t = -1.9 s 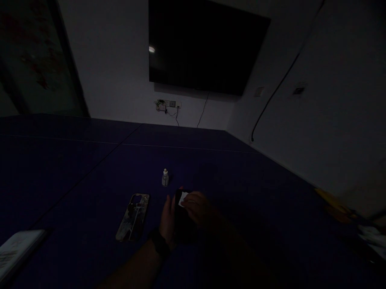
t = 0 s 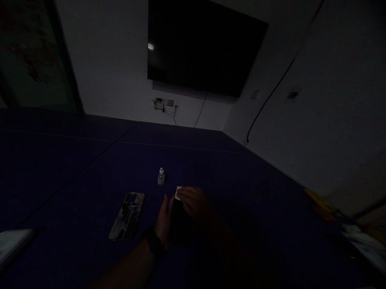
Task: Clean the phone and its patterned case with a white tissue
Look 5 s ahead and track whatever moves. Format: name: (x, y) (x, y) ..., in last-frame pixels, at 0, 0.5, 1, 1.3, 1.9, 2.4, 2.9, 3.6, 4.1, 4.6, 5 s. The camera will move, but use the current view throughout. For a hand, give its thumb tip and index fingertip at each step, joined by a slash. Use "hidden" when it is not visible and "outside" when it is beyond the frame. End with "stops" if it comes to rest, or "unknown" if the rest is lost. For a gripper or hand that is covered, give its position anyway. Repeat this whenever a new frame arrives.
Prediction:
black smartphone: (182, 217) (181, 217) (181, 216) (179, 214) (179, 213) stops
folded white tissue: (178, 193) (176, 201) (181, 195) (182, 198) (189, 197) (172, 205) (176, 212) (177, 207) (182, 211) (175, 210) (177, 207)
right hand: (182, 203)/(173, 198) (181, 207)/(173, 205) (186, 203)/(178, 201) (187, 204)/(179, 203) (195, 204)/(187, 202) (177, 215)/(169, 213) (177, 220)/(170, 220) (180, 216)/(173, 216) (184, 217)/(178, 219) (182, 217)/(175, 217) (181, 215)/(174, 215)

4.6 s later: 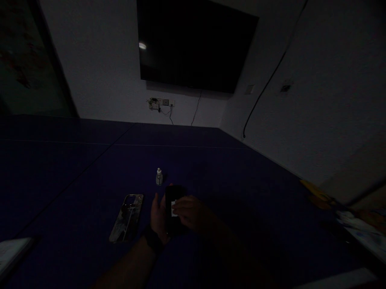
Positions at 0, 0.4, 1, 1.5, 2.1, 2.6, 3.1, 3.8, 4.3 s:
folded white tissue: (174, 209) (176, 205) (180, 207) (168, 210) (177, 205) (169, 210) (171, 203) (176, 206) (182, 202)
right hand: (181, 215)/(175, 215) (180, 213)/(174, 213) (181, 214)/(175, 214) (174, 216)/(166, 216) (178, 212)/(171, 212) (175, 214)/(167, 215) (177, 212)/(169, 212) (184, 212)/(177, 212) (185, 210)/(178, 209)

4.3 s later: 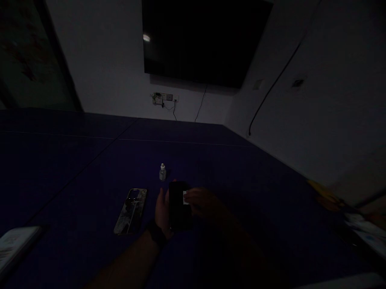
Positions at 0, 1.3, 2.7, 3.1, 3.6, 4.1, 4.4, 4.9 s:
folded white tissue: (186, 197) (183, 200) (179, 196) (181, 196) (188, 195) (175, 207) (172, 206) (173, 213)
right hand: (188, 206)/(182, 205) (186, 207)/(179, 206) (186, 203)/(177, 203) (187, 203)/(180, 202) (189, 200)/(183, 200) (182, 212)/(174, 211) (175, 214)/(168, 214) (179, 216)/(172, 217)

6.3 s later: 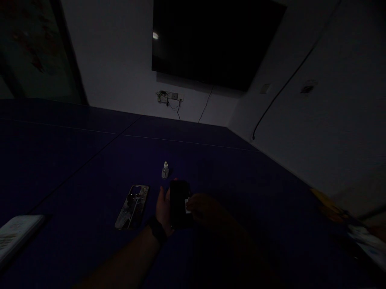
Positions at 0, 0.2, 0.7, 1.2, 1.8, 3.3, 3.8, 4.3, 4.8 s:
folded white tissue: (188, 206) (180, 204) (188, 203) (186, 211) (182, 205) (173, 207) (181, 201) (194, 196) (185, 210)
left hand: (165, 185)/(178, 181) (164, 185)/(177, 181) (165, 185)/(177, 181) (165, 185)/(177, 181) (165, 185)/(177, 181) (165, 185)/(178, 181) (165, 185)/(177, 181) (164, 186)/(176, 181) (158, 183)/(172, 179)
right hand: (189, 212)/(182, 211) (187, 211)/(180, 211) (190, 210)/(184, 209) (188, 214)/(182, 215) (187, 211)/(181, 211) (180, 211)/(173, 212) (183, 209)/(175, 209) (198, 202)/(191, 201) (191, 218)/(183, 219)

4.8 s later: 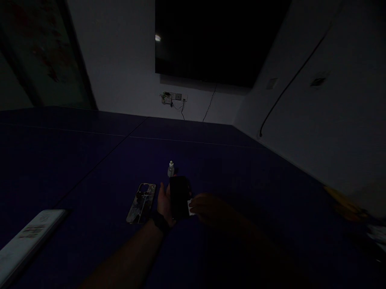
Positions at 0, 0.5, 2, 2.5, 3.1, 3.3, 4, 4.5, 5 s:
folded white tissue: (191, 207) (190, 204) (191, 203) (190, 211) (194, 205) (189, 207) (176, 215) (179, 205) (190, 202)
right hand: (197, 214)/(189, 215) (192, 213)/(184, 213) (192, 209)/(187, 211) (191, 214)/(186, 217) (199, 209)/(194, 211) (195, 214)/(190, 215) (180, 221)/(174, 222) (182, 213)/(176, 213) (191, 209)/(186, 210)

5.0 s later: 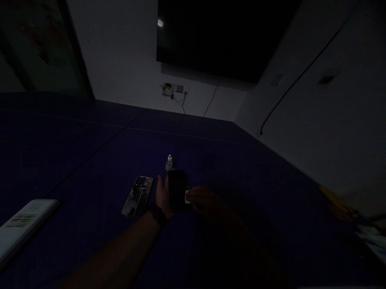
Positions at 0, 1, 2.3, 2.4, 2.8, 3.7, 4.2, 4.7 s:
folded white tissue: (188, 197) (181, 206) (178, 199) (183, 194) (182, 210) (178, 209) (185, 206) (188, 191)
right hand: (188, 204)/(183, 204) (183, 212)/(178, 213) (182, 206)/(175, 206) (186, 201)/(180, 201) (187, 213)/(183, 217) (183, 214)/(178, 215) (186, 211)/(180, 213) (191, 199)/(185, 198)

